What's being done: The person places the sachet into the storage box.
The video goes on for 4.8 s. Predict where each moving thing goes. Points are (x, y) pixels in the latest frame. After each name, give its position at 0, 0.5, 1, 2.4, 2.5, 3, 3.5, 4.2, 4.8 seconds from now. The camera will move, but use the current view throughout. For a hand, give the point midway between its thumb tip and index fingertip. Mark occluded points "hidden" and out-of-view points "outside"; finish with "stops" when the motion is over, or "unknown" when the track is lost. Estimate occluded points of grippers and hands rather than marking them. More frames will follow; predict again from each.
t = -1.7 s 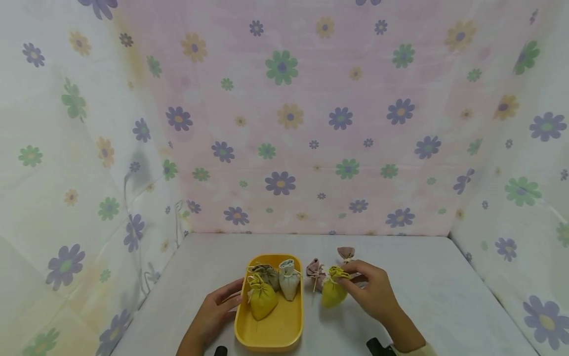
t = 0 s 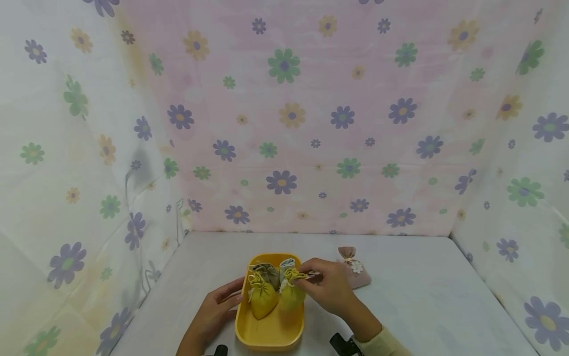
yellow drawstring sachet: (292, 291) (287, 299) (287, 304) stops
right hand: (288, 278) (281, 283) (282, 287) (283, 286) (285, 284) (293, 272) (301, 267) (308, 267) (314, 265)

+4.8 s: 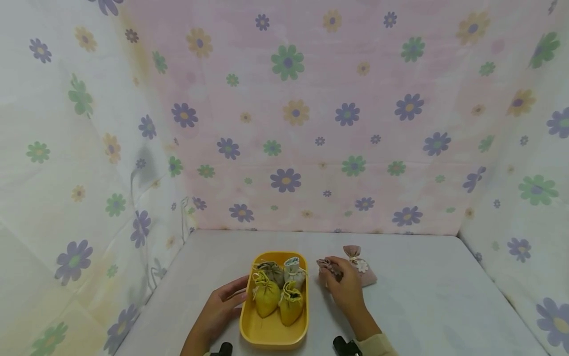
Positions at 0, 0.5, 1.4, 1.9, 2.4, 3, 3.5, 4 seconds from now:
pink sachet with white flower: (327, 274) (328, 278) (322, 279) (320, 279) (314, 280) (296, 285) (275, 303) (260, 317)
right hand: (318, 264) (322, 265) (319, 265) (317, 263) (312, 262) (292, 268) (265, 285) (250, 300)

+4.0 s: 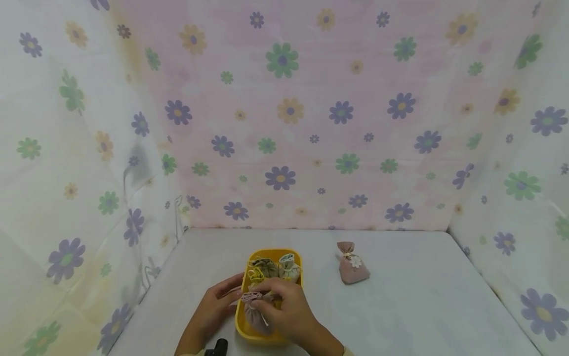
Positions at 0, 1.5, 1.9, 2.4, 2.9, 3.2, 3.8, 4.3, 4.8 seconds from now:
right hand: (246, 296) (239, 309) (241, 307) (254, 288) (294, 258) (308, 253) (334, 242) (341, 253) (341, 252)

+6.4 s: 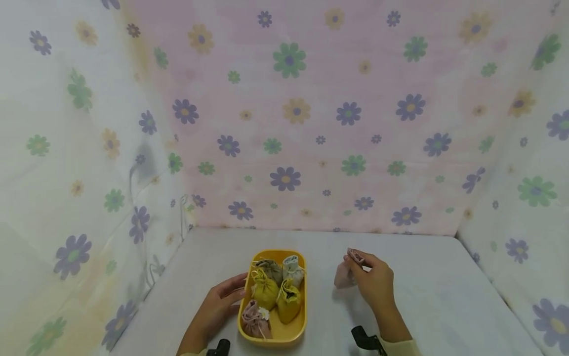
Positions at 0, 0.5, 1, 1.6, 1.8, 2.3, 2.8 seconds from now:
pink sachet with white flower: (346, 271) (335, 279) (318, 287) (295, 305) (289, 311) (284, 315) (282, 322)
right hand: (343, 253) (329, 258) (310, 267) (284, 286) (277, 292) (272, 297) (269, 309)

